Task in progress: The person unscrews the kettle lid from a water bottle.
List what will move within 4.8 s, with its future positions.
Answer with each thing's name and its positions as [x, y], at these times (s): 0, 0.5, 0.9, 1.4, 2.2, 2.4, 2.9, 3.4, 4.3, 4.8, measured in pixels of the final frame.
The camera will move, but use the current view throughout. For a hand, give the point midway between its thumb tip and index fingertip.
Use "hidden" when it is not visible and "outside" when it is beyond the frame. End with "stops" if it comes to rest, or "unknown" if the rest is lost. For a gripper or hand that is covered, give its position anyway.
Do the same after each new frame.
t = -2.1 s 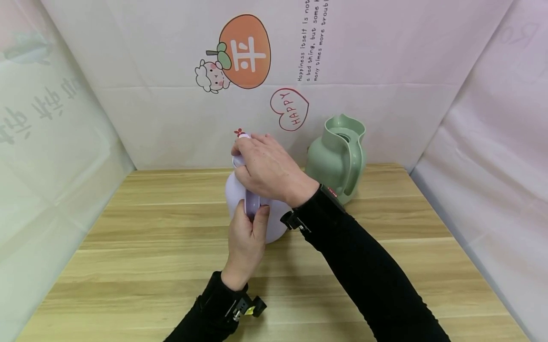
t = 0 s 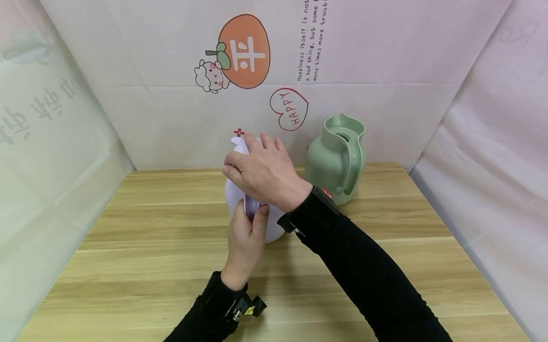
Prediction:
right hand: [232, 167] [237, 169] [239, 157] [245, 151] [241, 155] [241, 155] [236, 154] [236, 157] [233, 169] [238, 168]

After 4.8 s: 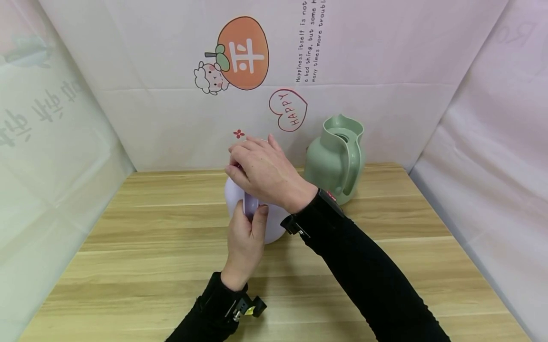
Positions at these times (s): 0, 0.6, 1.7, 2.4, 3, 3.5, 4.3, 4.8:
purple kettle lid: [249, 154] [250, 153] [249, 152] [248, 152] [248, 150] [249, 148] [261, 132] [286, 132]
right hand: [237, 169] [241, 157] [247, 157] [248, 155] [246, 151] [247, 150] [258, 131] [283, 129]

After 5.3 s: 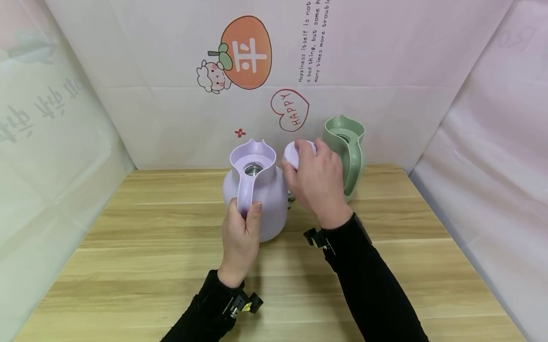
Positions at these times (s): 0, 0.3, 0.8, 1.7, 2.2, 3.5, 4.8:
purple kettle: [255, 193] [251, 191] [245, 189] [229, 184] [223, 182] [213, 177] [202, 169]
purple kettle lid: [299, 155] [299, 166] [294, 180] [286, 194] [283, 196] [274, 201] [271, 205]
left hand: [260, 204] [256, 202] [248, 199] [230, 192] [223, 188] [211, 179] [200, 170]
right hand: [298, 152] [298, 165] [293, 179] [286, 192] [282, 195] [274, 200] [270, 203]

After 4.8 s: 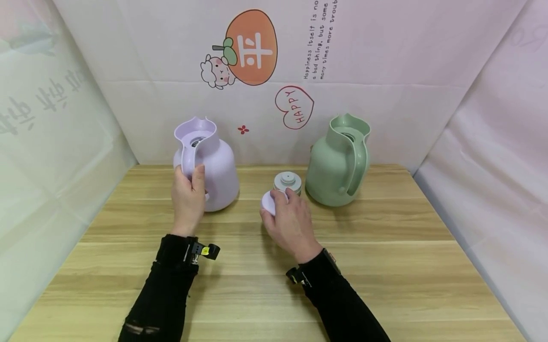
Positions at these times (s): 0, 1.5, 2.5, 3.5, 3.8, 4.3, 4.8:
purple kettle lid: [274, 203] [272, 204] [262, 204] [256, 196] [257, 194] stops
right hand: [273, 201] [270, 203] [268, 194] [266, 186] stops

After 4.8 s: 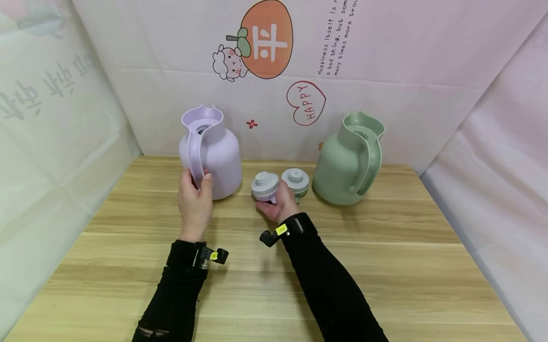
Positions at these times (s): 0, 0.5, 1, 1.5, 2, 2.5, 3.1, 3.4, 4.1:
right hand: [276, 181] [278, 183] [273, 192] [270, 195] [267, 196] [267, 200] stops

